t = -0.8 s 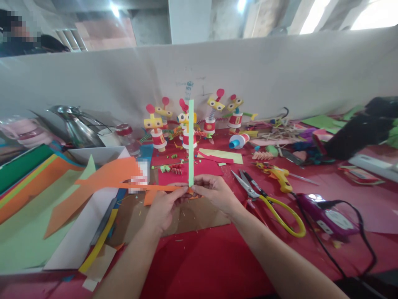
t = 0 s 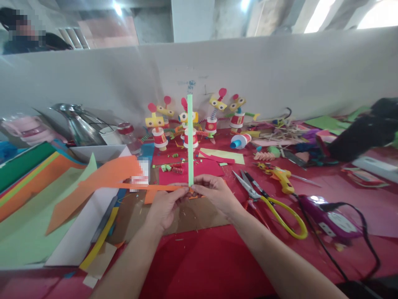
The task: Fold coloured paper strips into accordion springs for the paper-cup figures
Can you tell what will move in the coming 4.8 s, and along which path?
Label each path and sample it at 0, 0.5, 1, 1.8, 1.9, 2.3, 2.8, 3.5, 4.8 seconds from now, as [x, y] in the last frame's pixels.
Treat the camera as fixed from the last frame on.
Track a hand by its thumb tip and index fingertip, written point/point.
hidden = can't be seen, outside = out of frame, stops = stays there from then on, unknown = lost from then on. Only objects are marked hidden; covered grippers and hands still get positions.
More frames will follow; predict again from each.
light green paper strip: [190, 141] [194, 128] [197, 246] [190, 239] [188, 239] [187, 238] [192, 240] [195, 242] [215, 246]
narrow orange paper strip: [134, 187] [133, 188] [134, 188] [137, 187] [137, 187] [139, 185] [141, 186] [137, 192] [242, 148]
left hand: [189, 188]/[188, 186] [188, 188]/[186, 187] [188, 188]/[185, 187] [186, 183]/[183, 181] [185, 183]/[182, 181] [186, 183]/[181, 180] [188, 186]/[184, 182] [189, 185]/[186, 184] [189, 187]/[187, 185]

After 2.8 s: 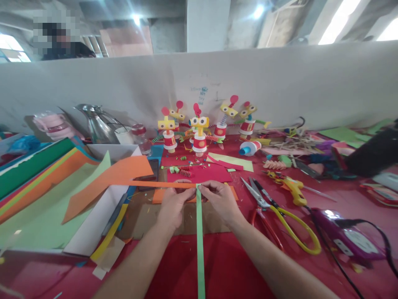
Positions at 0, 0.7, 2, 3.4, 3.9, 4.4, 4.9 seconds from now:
light green paper strip: [200, 243] [202, 245] [223, 251] [278, 221] [250, 164] [237, 163] [242, 163]
narrow orange paper strip: [152, 184] [148, 190] [254, 155] [193, 139] [174, 148] [175, 155] [172, 151]

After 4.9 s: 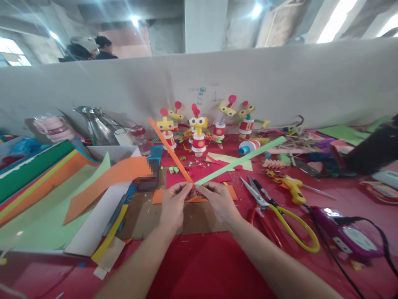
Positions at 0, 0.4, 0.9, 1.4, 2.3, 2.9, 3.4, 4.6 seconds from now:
light green paper strip: [240, 162] [235, 161] [234, 160] [251, 153] [236, 160] [238, 156] [231, 151] [174, 245]
narrow orange paper strip: [171, 151] [171, 154] [173, 157] [172, 144] [172, 156] [169, 158] [163, 167] [161, 177]
left hand: [194, 184]/[193, 185] [198, 188]/[195, 187] [196, 187]/[194, 187] [191, 181]/[189, 178] [196, 186]/[194, 185] [197, 188]/[194, 188] [195, 189]/[192, 191] [195, 188]/[191, 188]

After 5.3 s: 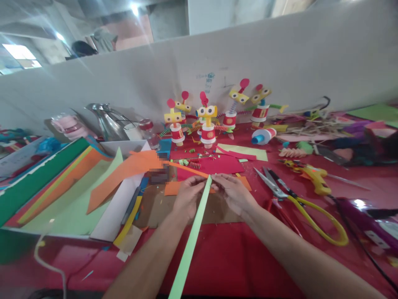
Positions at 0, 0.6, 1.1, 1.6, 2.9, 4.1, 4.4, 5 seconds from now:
light green paper strip: [194, 235] [157, 177] [154, 171] [158, 174] [160, 176] [162, 176] [162, 177] [158, 179]
narrow orange paper strip: [175, 165] [200, 135] [211, 132] [211, 133] [208, 136] [212, 136] [213, 119] [210, 243]
left hand: [210, 181]/[207, 180] [202, 176]/[206, 177] [208, 180]/[207, 176] stops

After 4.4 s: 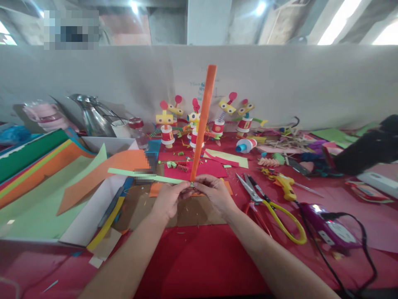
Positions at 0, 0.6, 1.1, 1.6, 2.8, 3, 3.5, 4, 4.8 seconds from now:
light green paper strip: [148, 177] [144, 179] [150, 179] [150, 176] [149, 181] [148, 183] [150, 183] [128, 181] [254, 178]
narrow orange paper strip: [203, 125] [191, 243] [192, 235] [188, 236] [197, 236] [199, 236] [200, 235] [219, 235] [203, 240]

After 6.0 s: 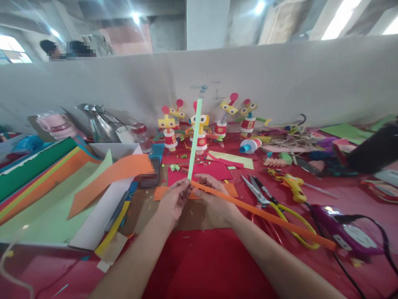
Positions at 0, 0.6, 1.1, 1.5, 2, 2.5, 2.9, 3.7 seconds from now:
light green paper strip: [195, 140] [191, 144] [185, 153] [176, 151] [174, 152] [181, 150] [197, 147] [199, 143]
narrow orange paper strip: [261, 213] [261, 187] [243, 170] [239, 161] [198, 221] [214, 177] [139, 191] [149, 184]
left hand: [188, 182]/[186, 180] [197, 186]/[193, 183] [199, 185]/[198, 185] [197, 184]/[194, 184] [194, 184]/[191, 186] [195, 186]/[192, 185] [198, 192]/[196, 185] [196, 184]/[197, 182]
right hand: [194, 189]/[194, 179] [198, 185]/[197, 186] [199, 185]/[196, 187] [198, 185]/[196, 189] [198, 191]/[190, 191] [200, 185]/[198, 187] [200, 184]/[199, 184] [200, 184]/[200, 184]

